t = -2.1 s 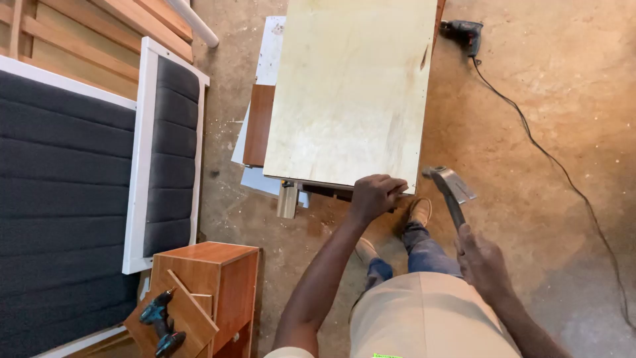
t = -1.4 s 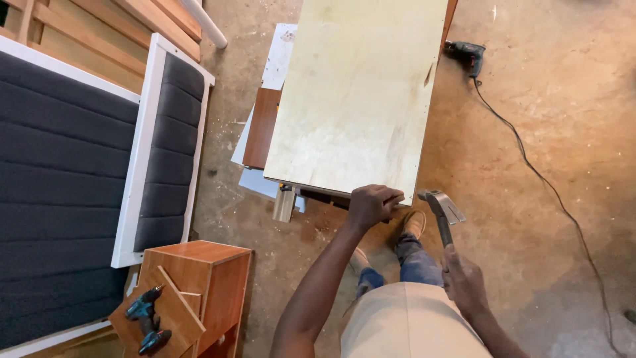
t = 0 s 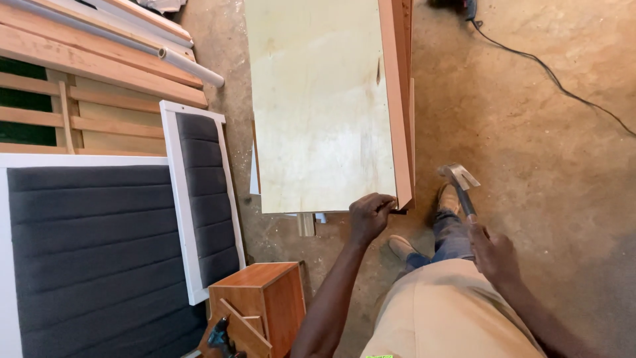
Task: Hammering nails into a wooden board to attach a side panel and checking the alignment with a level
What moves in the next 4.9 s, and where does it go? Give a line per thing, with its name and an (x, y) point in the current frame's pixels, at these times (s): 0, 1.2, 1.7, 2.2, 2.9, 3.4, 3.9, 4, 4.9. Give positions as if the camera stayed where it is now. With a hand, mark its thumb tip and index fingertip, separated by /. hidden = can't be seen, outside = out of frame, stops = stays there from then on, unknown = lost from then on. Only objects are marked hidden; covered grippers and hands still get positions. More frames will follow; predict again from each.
claw hammer: (464, 199) (503, 152) (453, 159) (390, 187) (371, 195) (374, 192) (370, 166) (380, 154) (496, 22)
left hand: (394, 201)/(395, 201) (394, 203)/(388, 209) (363, 188)/(362, 193) (396, 206)/(370, 195) (399, 205)/(369, 195) (395, 207)/(368, 204) (389, 200)/(381, 198) (389, 197)/(381, 194) (400, 51)/(401, 29)
right hand: (472, 217)/(480, 255) (515, 167)/(527, 197) (488, 180)/(493, 173) (440, 192)/(411, 175) (398, 179)/(403, 183) (393, 178)/(397, 180) (397, 168)/(412, 159) (409, 158)/(421, 151) (511, 50)/(530, 47)

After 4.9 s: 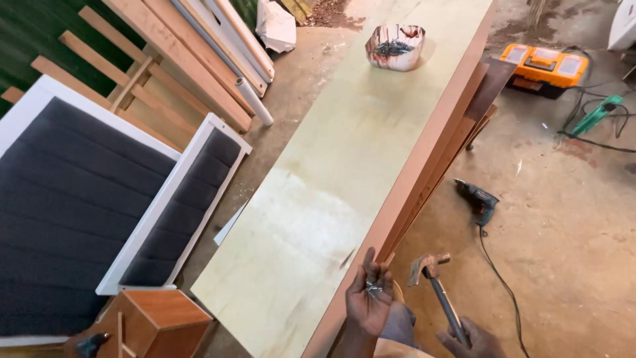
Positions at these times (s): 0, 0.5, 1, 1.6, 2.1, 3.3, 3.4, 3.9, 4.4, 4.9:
claw hammer: (443, 298) (470, 208) (489, 142) (492, 110) (503, 80) (339, 272) (329, 281) (319, 305) (307, 345) (297, 357)
white plastic tub of nails: (395, 47) (395, 47) (393, 61) (395, 50) stops
single long nail: hidden hidden hidden hidden (406, 50) (285, 349) (280, 345) hidden hidden hidden
left hand: (360, 268)/(373, 251) (385, 102)/(387, 105) (382, 53)/(373, 50) (385, 47)/(382, 49) (417, 59)/(412, 63) (291, 346)/(292, 342) (282, 342)/(283, 338) (297, 342)/(287, 332) (299, 337)/(296, 330) (298, 341)/(293, 331)

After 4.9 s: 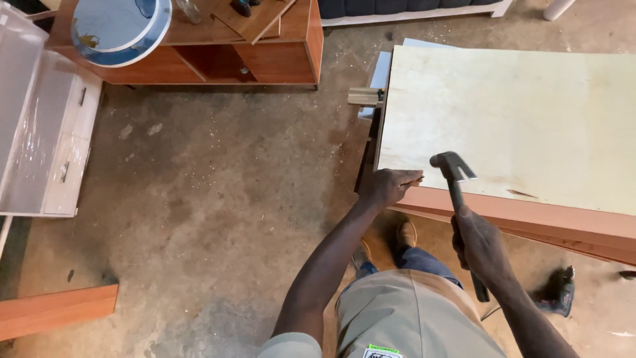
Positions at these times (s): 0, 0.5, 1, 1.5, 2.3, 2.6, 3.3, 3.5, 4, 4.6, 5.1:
claw hammer: (456, 195) (447, 199) (448, 200) (463, 189) (487, 223) (507, 251) outside outside (560, 209) (432, 244) (452, 174)
single long nail: hidden hidden hidden hidden (379, 145) (484, 256) outside hidden hidden hidden hidden
left hand: (417, 181)/(424, 173) (415, 180)/(420, 176) (415, 181)/(418, 176) (415, 180)/(421, 176) (388, 151)/(395, 151) (475, 266)/(471, 262) (567, 195)/(572, 211) (548, 207)/(557, 220) (544, 187)/(557, 178) (421, 196)/(449, 211) (418, 182)/(418, 177)
right hand: (462, 207)/(457, 243) (451, 206)/(455, 247) (456, 207)/(451, 247) (472, 199)/(460, 239) (490, 234)/(477, 271) (477, 263)/(478, 275) outside outside (567, 223)/(568, 227) (441, 249)/(439, 249) (424, 188)/(428, 193)

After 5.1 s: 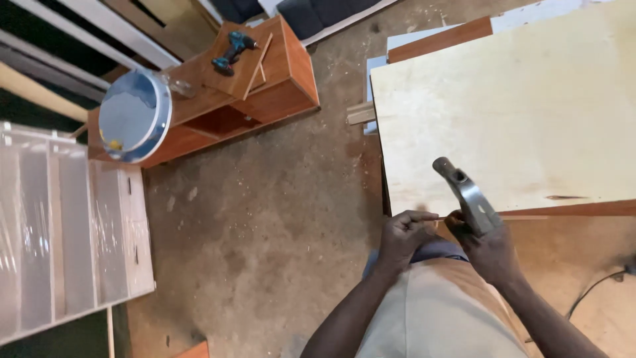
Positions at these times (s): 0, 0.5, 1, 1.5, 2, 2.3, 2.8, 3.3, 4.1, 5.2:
claw hammer: (473, 204) (497, 260) (442, 283) (451, 244) (457, 251) (502, 283) (501, 261) (474, 270) (476, 263) (478, 251)
left hand: (436, 224)/(435, 216) (450, 210)/(451, 211) (442, 215)/(445, 212) (444, 215)/(444, 212) (442, 214)/(443, 212) (436, 120)/(435, 124) (407, 45)/(382, 61) (434, 42)/(422, 63) (439, 59)/(427, 59) (421, 56)/(412, 62)
right hand: (445, 228)/(452, 230) (466, 256)/(464, 262) (442, 291)/(421, 294) (459, 252)/(433, 266) (464, 260)/(436, 273) (484, 277)/(480, 304) (483, 254)/(484, 257) (456, 256)/(448, 282) (455, 225)/(462, 256) (456, 244)/(447, 262)

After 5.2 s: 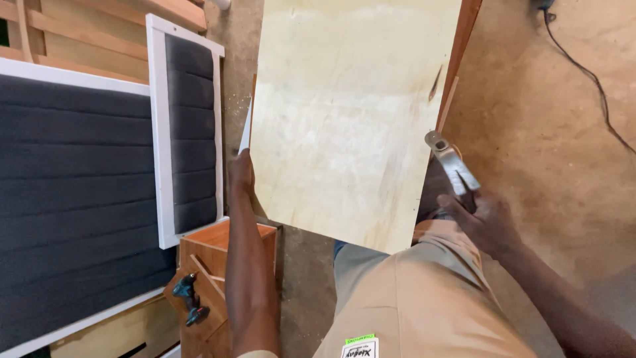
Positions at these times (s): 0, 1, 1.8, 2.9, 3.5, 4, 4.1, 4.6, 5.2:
claw hammer: (459, 181) (454, 232) (503, 240) (457, 228) (489, 257) (453, 269) (449, 268) (429, 296) (459, 315)
handful of small nails: hidden hidden hidden hidden hidden (428, 276) (432, 285) (402, 297) hidden
left hand: (249, 152)/(253, 158) (249, 149)/(255, 160) (247, 151)/(253, 158) (249, 150)/(253, 153) (239, 163)/(258, 176) (400, 244)/(430, 233) (405, 250)/(436, 237) (383, 274)/(406, 274) (420, 314)/(419, 302)
right hand: (443, 203)/(462, 218) (467, 240)/(486, 264) (498, 260)/(495, 269) (461, 246)/(467, 249) (460, 269)/(497, 299) (444, 293)/(460, 274) (453, 296)/(464, 284) (418, 308)/(431, 324) (437, 328)/(444, 333)

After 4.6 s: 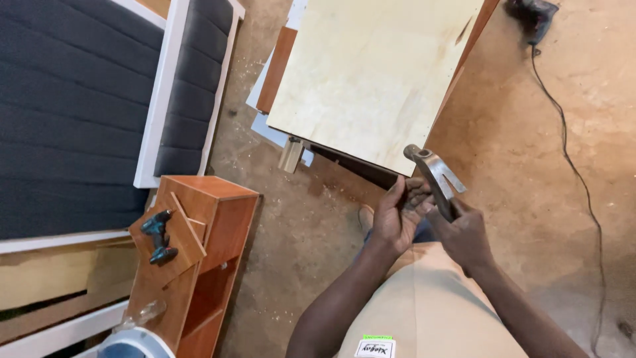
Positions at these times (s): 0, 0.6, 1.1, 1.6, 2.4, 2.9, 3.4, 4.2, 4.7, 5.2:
claw hammer: (441, 194) (464, 211) (471, 209) (445, 188) (440, 188) (478, 180) (486, 154) (485, 128) (462, 156) (451, 174)
left hand: (401, 178)/(421, 181) (433, 205)/(432, 197) (415, 162)/(415, 159) (416, 161)/(418, 158) (413, 161)/(416, 159) (374, 126)/(371, 128) (278, 76)/(263, 98) (282, 57)/(277, 79) (282, 60)/(274, 85) (302, 64)/(273, 78)
right hand: (429, 204)/(438, 219) (444, 221)/(447, 228) (452, 217)/(454, 231) (450, 194)/(438, 216) (445, 195)/(444, 222) (470, 188)/(474, 217) (476, 162)/(485, 184) (468, 131)/(474, 155) (456, 166)/(456, 177) (463, 188)/(473, 209)

